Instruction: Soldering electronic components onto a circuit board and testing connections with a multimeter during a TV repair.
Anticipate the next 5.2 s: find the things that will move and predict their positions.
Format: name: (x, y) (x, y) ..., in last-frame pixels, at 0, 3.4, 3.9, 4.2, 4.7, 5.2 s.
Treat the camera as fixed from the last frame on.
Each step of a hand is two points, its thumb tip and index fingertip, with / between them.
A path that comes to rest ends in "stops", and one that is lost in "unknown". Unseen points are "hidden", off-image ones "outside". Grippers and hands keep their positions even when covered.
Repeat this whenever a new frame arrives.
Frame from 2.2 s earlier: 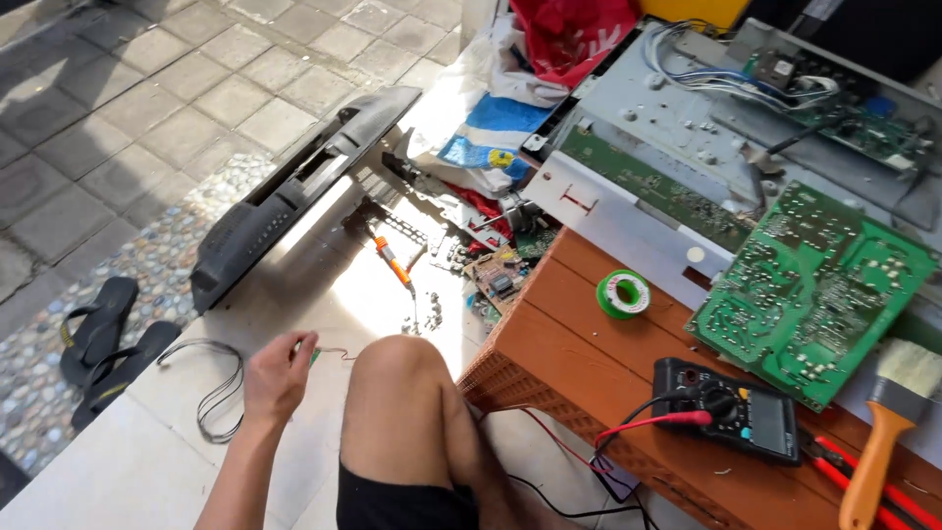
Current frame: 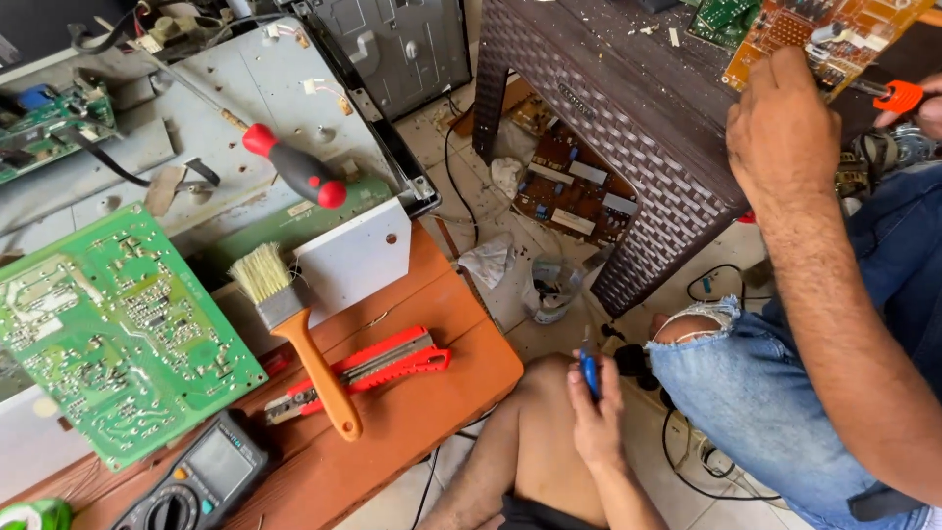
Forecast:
blue-handled wire cutters: (589, 372) (510, 216) (537, 152) (530, 205) outside outside
right hand: (575, 374)/(582, 353) (511, 205)/(514, 206) (512, 169)/(518, 163) (496, 209)/(501, 202) outside outside

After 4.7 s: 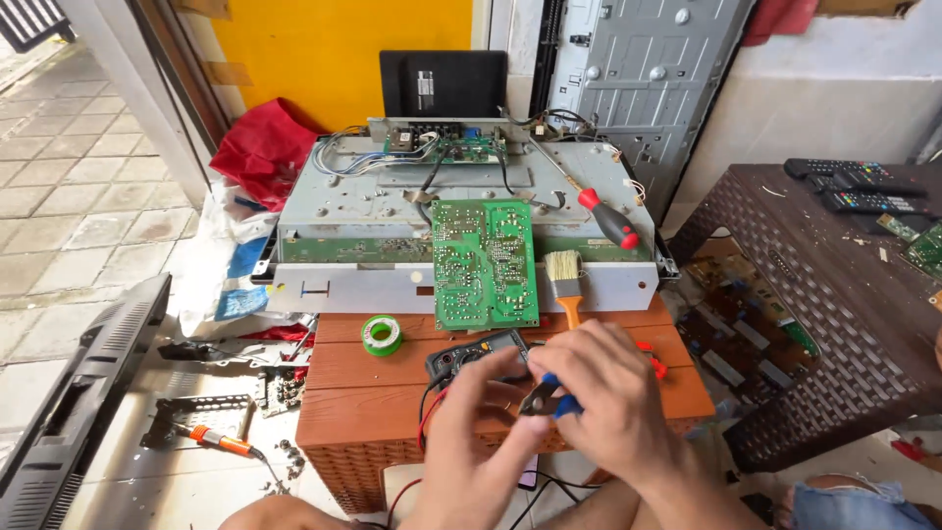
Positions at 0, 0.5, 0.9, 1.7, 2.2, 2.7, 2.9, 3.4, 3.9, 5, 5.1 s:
blue-handled wire cutters: (551, 397) (617, 412) (659, 373) (623, 320) stops
red utility knife: (645, 358) (645, 358) (645, 358) (645, 358) (645, 358) (645, 358) (645, 358) (645, 358) (594, 356) (643, 433) (643, 431)
thin copper wire: hidden (501, 427) (497, 423) (514, 401) (539, 445) (498, 425) (572, 396) (545, 397) (519, 398) hidden hidden
left hand: (526, 425)/(511, 355) (494, 440)/(509, 452) (480, 435)/(488, 450) (498, 418)/(505, 401) (484, 467)/(495, 453) (470, 450)/(465, 433) (495, 437)/(457, 379) (545, 410)/(551, 411) (525, 413)/(527, 396) (553, 430)/(543, 411) (540, 419)/(542, 418)
right hand: (559, 378)/(541, 358) (624, 406)/(597, 387) (640, 368)/(639, 358) (580, 357)/(575, 324) (592, 417)/(583, 434) (612, 373)/(602, 380) (591, 391)/(582, 388) (604, 359)/(597, 374) (595, 366)/(591, 330) (631, 430)/(642, 374) (633, 432)/(645, 376)

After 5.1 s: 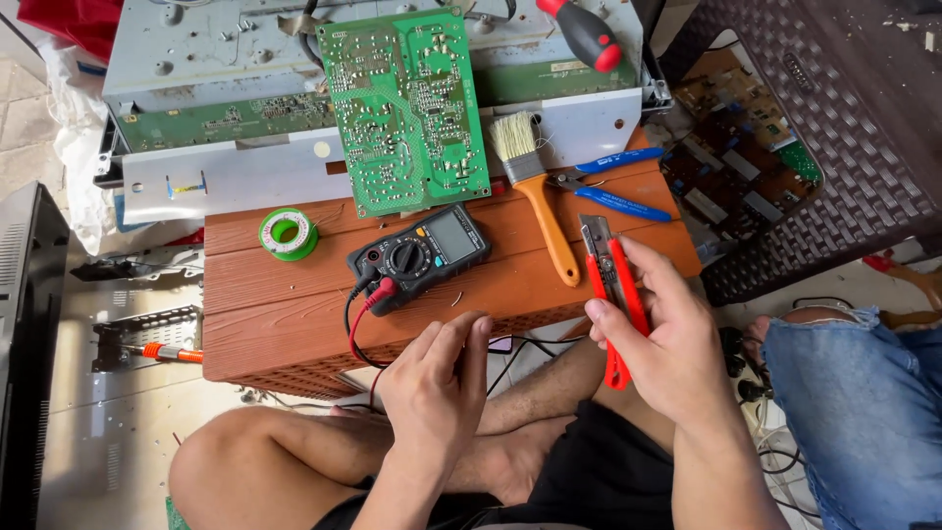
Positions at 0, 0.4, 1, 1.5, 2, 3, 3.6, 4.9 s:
red utility knife: (612, 300) (569, 339) (516, 338) (514, 336) (519, 331) (526, 303) (531, 295) (579, 335)
thin copper wire: hidden (483, 320) (464, 305) (455, 310) (432, 333) (479, 292) (481, 289) (455, 326)
left hand: (477, 322)/(479, 320) (478, 320)/(472, 313) (451, 328)/(444, 305) (438, 337)/(435, 316) (412, 345)/(409, 339) (467, 315)/(458, 295) (468, 312)/(459, 299) (418, 344)/(415, 331)
right hand: (595, 317)/(612, 246) (565, 362)/(545, 291) (539, 365)/(492, 311) (545, 365)/(490, 309) (548, 358)/(497, 301) (528, 318)/(501, 273) (510, 297)/(509, 269) (506, 305)/(503, 296)

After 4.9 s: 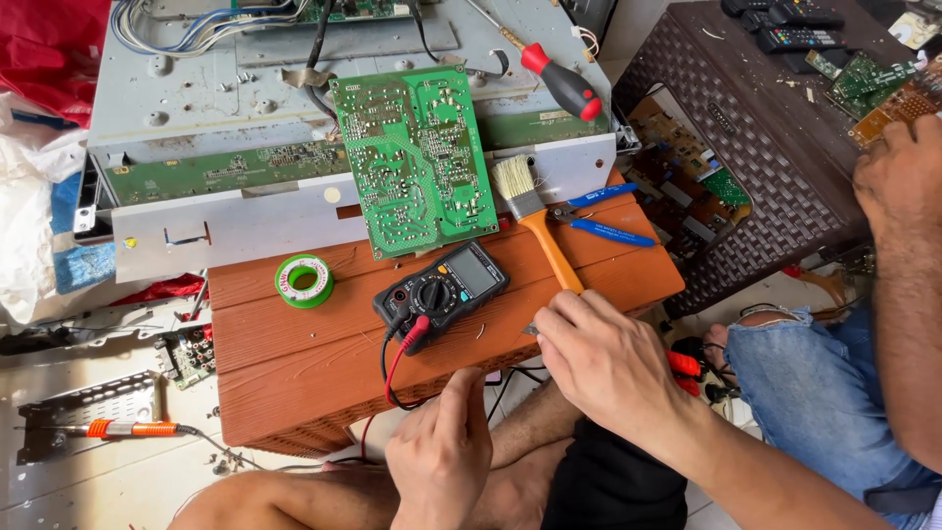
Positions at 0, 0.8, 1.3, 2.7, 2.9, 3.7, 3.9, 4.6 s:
red utility knife: (618, 353) (606, 357) (598, 355) (597, 353) (580, 348) (600, 356) (601, 359) (578, 347)
thin copper wire: (503, 358) (523, 338) (519, 331) (526, 338) (526, 331) (520, 342) (519, 346) (548, 343)
left hand: (467, 379)/(468, 366) (505, 352)/(504, 340) (502, 355)/(505, 339) (500, 352)/(500, 339) (509, 348)/(507, 337) (500, 358)/(500, 341) (497, 363)/(497, 352) (577, 373)/(575, 378)
right hand: (549, 333)/(547, 325) (549, 343)/(542, 319) (540, 337)/(530, 315) (562, 342)/(565, 320) (548, 340)/(547, 319) (539, 336)/(533, 316) (541, 337)/(534, 318) (580, 334)/(555, 296)

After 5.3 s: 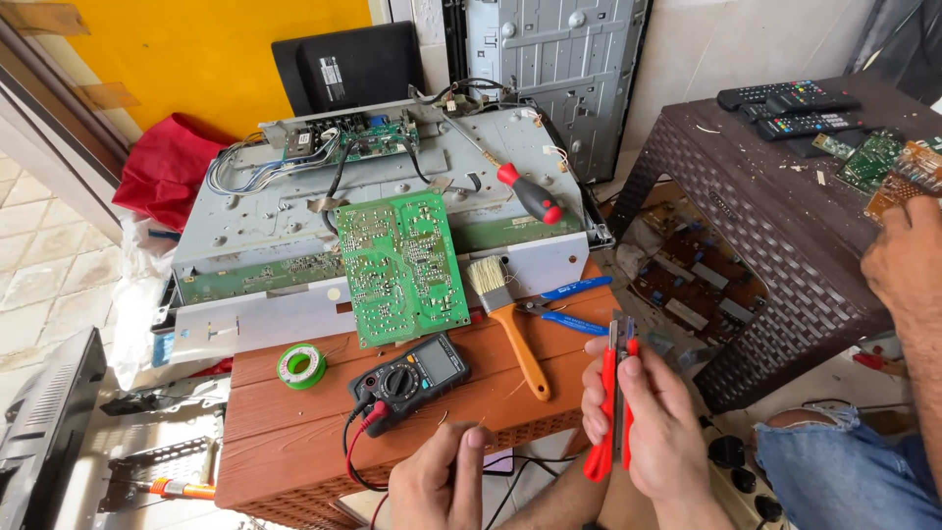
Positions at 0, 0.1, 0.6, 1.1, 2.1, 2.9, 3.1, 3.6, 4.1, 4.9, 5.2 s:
red utility knife: (615, 395) (614, 395) (652, 380) (686, 396) (691, 403) (708, 410) (708, 411) (717, 400) (697, 403) stops
thin copper wire: (497, 405) (501, 400) (561, 359) (639, 353) (614, 379) (597, 409) (566, 429) (632, 371) (631, 378) (623, 385) (625, 386)
left hand: (476, 438)/(489, 446) (479, 427)/(493, 432) (553, 390)/(547, 369) (627, 391)/(619, 401) (598, 406)/(600, 392) (569, 441)/(578, 436) (538, 454)/(545, 454) (615, 400)/(620, 405) stops
right hand: (625, 359)/(589, 346) (623, 359)/(589, 355) (661, 354)/(634, 339) (666, 385)/(660, 369) (644, 382)/(648, 373) (653, 380)/(660, 377) (655, 383)/(663, 379) (690, 390)/(697, 376) (647, 388)/(647, 381) (645, 386)/(649, 384) (647, 388)/(654, 386)

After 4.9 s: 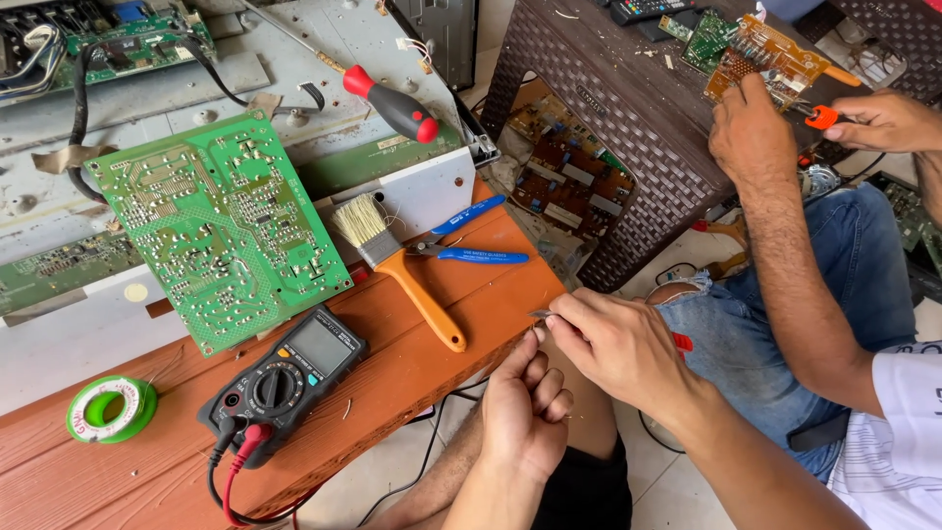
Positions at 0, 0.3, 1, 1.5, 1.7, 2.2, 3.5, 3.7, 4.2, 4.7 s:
thin copper wire: (534, 321) (536, 321) (532, 322) (530, 321) (532, 309) (533, 323) (509, 367) (513, 324) (528, 316) (520, 320)
left hand: (525, 337)/(537, 338) (526, 339)/(536, 335) (523, 343)/(524, 342) (522, 346)/(526, 343) (522, 347)/(527, 345) (522, 354)/(527, 351) (490, 412)/(488, 404) (510, 363)/(504, 330) (520, 349)/(516, 326) (508, 363)/(509, 329)
right hand: (561, 321)/(565, 318) (563, 322)/(570, 319) (557, 317)/(562, 310) (554, 318)/(559, 308) (554, 318)/(557, 309) (557, 318)/(559, 309) (585, 315)/(590, 304) (599, 316)/(608, 300) (553, 322)/(549, 304) (548, 318)/(545, 304)

